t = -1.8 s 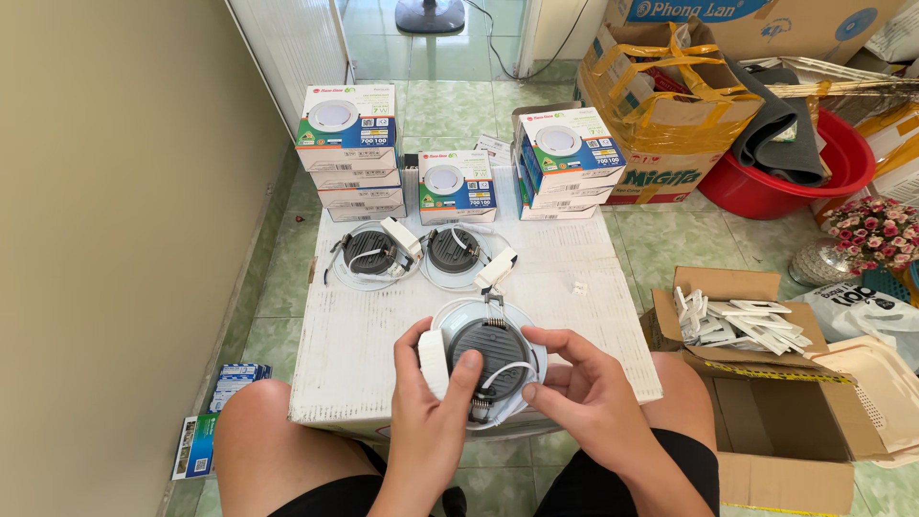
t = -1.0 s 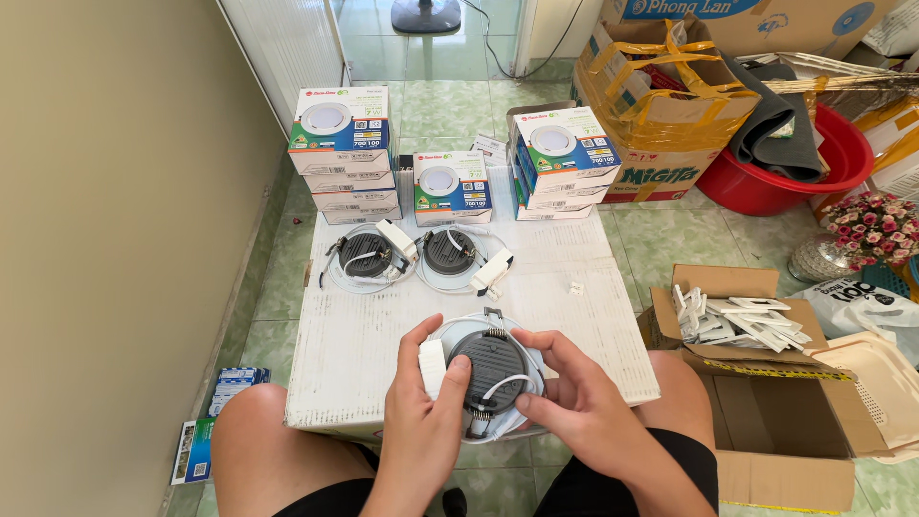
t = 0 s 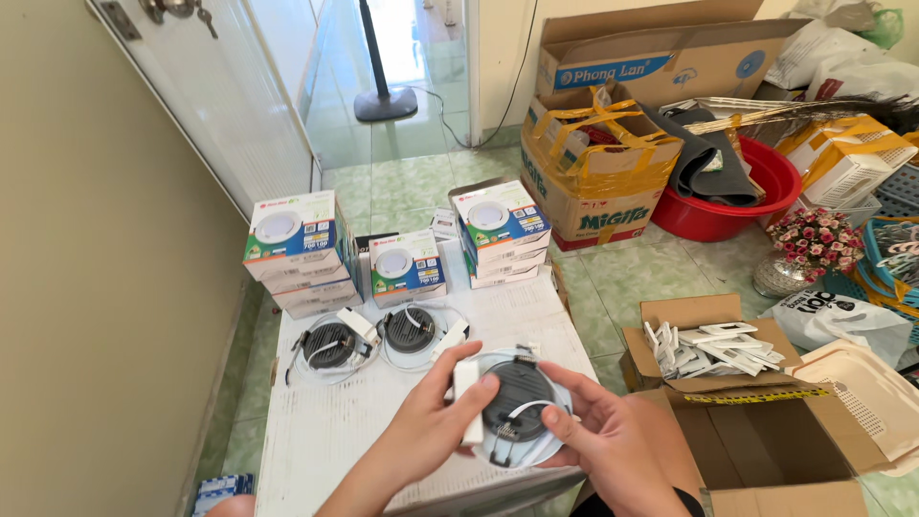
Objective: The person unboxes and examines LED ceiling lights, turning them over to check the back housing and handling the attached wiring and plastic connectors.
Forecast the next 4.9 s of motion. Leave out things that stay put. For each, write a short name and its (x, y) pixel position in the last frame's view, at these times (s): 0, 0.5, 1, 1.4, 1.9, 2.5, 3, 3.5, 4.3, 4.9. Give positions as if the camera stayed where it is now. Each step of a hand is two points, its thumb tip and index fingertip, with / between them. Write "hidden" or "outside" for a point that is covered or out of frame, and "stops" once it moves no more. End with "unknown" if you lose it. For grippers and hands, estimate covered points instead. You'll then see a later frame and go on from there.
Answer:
round LED downlight with white driver: (515, 406) (582, 378) (583, 381) (563, 378) (488, 403) (500, 364) (469, 363) (454, 393) (450, 419) (451, 432)
white and blue LED light box: (500, 220) (501, 218) (485, 231) (470, 399) (484, 505) (479, 484) (461, 442) (445, 453) (437, 459) (432, 461)
left hand: (492, 378)/(488, 350) (496, 225)/(442, 234) (466, 229)/(451, 243) (437, 406)/(424, 331) (463, 479)/(473, 414) (465, 470)/(426, 428) (445, 416)/(428, 377) (419, 432)/(419, 393) (422, 451)/(413, 407) (419, 460)/(418, 422)
right hand: (544, 413)/(539, 366) (619, 394)/(617, 351) (623, 396)/(617, 353) (599, 390)/(591, 343) (518, 402)/(502, 356) (531, 367)/(524, 322) (502, 385)/(501, 334) (505, 402)/(477, 379) (492, 433)/(491, 420) (492, 429)/(490, 427)

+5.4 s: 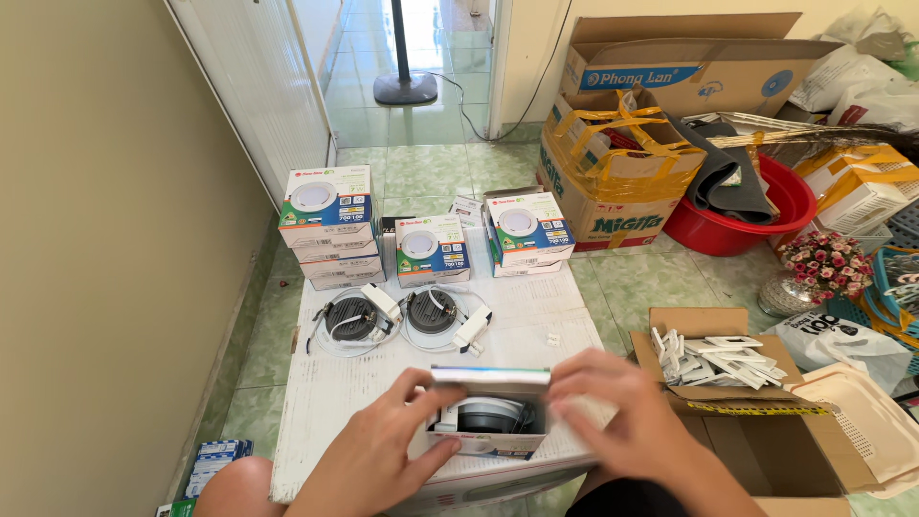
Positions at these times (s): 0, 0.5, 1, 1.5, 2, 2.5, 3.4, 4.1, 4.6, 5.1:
round LED downlight with white driver: (485, 415) (477, 401) (474, 375) hidden hidden hidden hidden hidden hidden hidden
white and blue LED light box: (488, 422) (481, 414) (469, 404) stops
small white plastic wire connector: (553, 339) (553, 336) (553, 334) (481, 368) (488, 369) (488, 372) (494, 371) stops
left hand: (457, 440)/(466, 397) (450, 430)/(439, 404) (453, 407)/(434, 370) (475, 377)/(481, 349) (483, 383)/(485, 352) (486, 384)/(487, 353) (494, 391)/(488, 351) (494, 391)/(492, 357) stops
right hand: (554, 404)/(547, 408) (555, 343)/(551, 328) (553, 349)/(553, 316) (480, 386)/(481, 350) (502, 385)/(489, 353) (500, 388)/(494, 359) (509, 391)/(499, 355) (512, 389)/(506, 371) (510, 396)/(502, 365) (508, 398)/(498, 363)

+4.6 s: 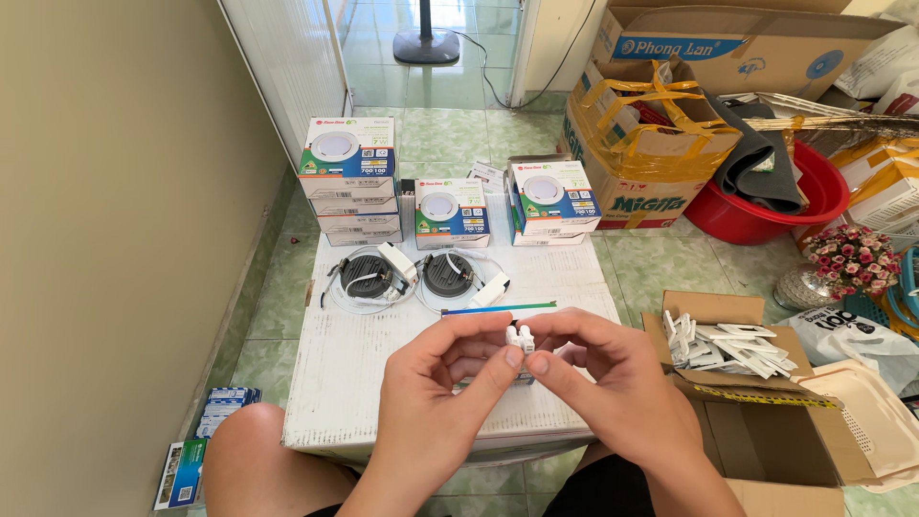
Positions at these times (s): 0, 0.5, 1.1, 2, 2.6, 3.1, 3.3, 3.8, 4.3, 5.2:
left hand: (516, 357)/(511, 322) (517, 355)/(513, 323) (514, 356)/(512, 323) (518, 360)/(517, 331) (517, 359)/(511, 336) (515, 357)/(510, 336) (523, 364)/(515, 338) (525, 366)/(517, 342) (524, 368)/(514, 343) (461, 329)/(473, 321)

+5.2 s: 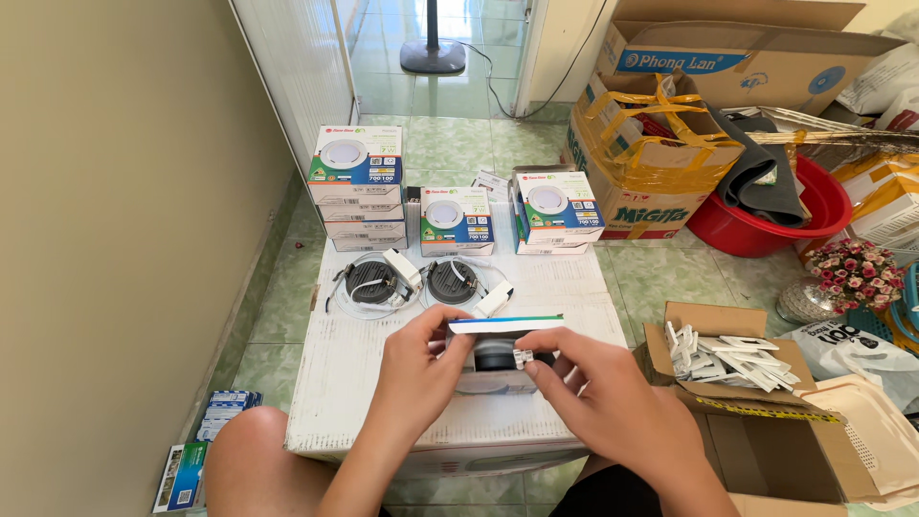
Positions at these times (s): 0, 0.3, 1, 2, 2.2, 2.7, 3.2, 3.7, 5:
round LED downlight with white driver: (495, 356) (504, 373) (502, 361) hidden hidden hidden hidden hidden hidden
white and blue LED light box: (501, 362) (511, 367) (509, 366) (499, 358) (500, 358) (503, 356) (489, 267) (452, 193) (450, 196)
small white plastic wire connector: (524, 358) (555, 363) hidden hidden hidden hidden hidden hidden hidden
round LED downlight with white driver: (452, 283) (452, 283) (452, 283) (452, 283) (452, 283) (452, 283) (452, 283) (452, 283) (475, 296)
left hand: (467, 335)/(479, 328) (470, 345)/(475, 349) (468, 365)/(477, 326) (466, 383)/(484, 338) (473, 365)/(484, 345) (468, 377)/(461, 323) (420, 360)/(421, 338) (436, 368)/(434, 351) (432, 369)/(432, 351)
right hand: (531, 368)/(520, 352) (563, 376)/(554, 359) (566, 370)/(554, 358) (542, 361)/(530, 346) (541, 364)/(534, 350) (530, 388)/(542, 315) (520, 282)/(524, 255) (472, 185)/(485, 204) (465, 320)/(481, 273)

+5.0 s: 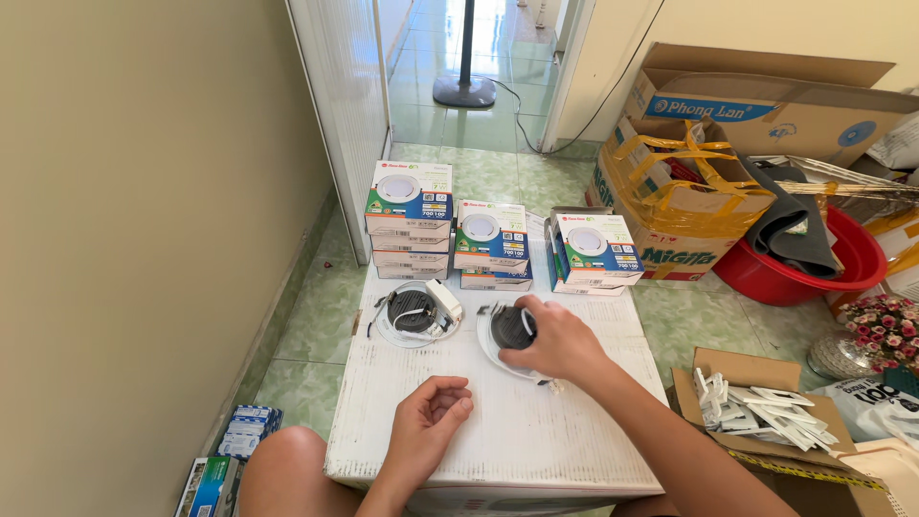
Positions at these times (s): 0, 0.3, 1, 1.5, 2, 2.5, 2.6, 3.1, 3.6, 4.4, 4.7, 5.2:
round LED downlight with white driver: (513, 333) (534, 300) (539, 334) (525, 345) (520, 324) (530, 343) (542, 345) (538, 341) (548, 339) (558, 342) (560, 333) (557, 325)
left hand: (469, 403)/(469, 385) (476, 411)/(475, 394) (524, 374)/(515, 334) (502, 333)/(508, 327) (478, 310)/(487, 294) (455, 327)/(478, 321) (432, 333)/(488, 333) (501, 355)/(491, 303) (499, 354)/(490, 299) (505, 362)/(495, 304) (508, 353)/(503, 299) (516, 358)/(509, 324)
right hand: (503, 356)/(518, 310) (526, 321)/(542, 289) (585, 316)/(515, 318) (560, 374)/(547, 393) (575, 367)/(567, 335) (593, 352)/(578, 339) (613, 354)/(591, 340) (625, 373)/(608, 310) (600, 368)/(594, 316) (609, 373)/(608, 329) (602, 358)/(607, 312) (606, 354)/(599, 340)

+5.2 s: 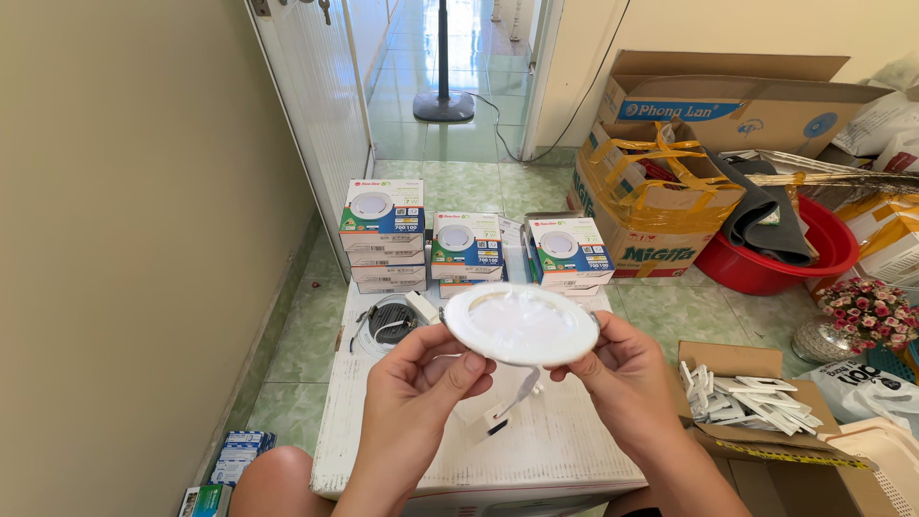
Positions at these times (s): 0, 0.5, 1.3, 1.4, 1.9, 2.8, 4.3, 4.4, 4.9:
round LED downlight with white driver: (520, 326) (517, 326) (530, 338) (536, 341) (561, 365) (513, 353) (500, 319) (500, 319) (502, 328)
left hand: (480, 360)/(474, 329) (472, 355)/(470, 342) (480, 353)/(477, 312) (495, 349)/(491, 310) (550, 364)/(553, 324) (452, 371)/(444, 332) (476, 354)/(434, 381) (473, 342)/(427, 382) (478, 347)/(446, 318)
right hand: (567, 351)/(563, 338) (571, 346)/(558, 334) (550, 373)/(556, 338) (533, 382)/(538, 343) (518, 382)/(506, 351) (570, 378)/(565, 332) (555, 360)/(563, 319) (552, 353)/(557, 331) (546, 345)/(547, 319)

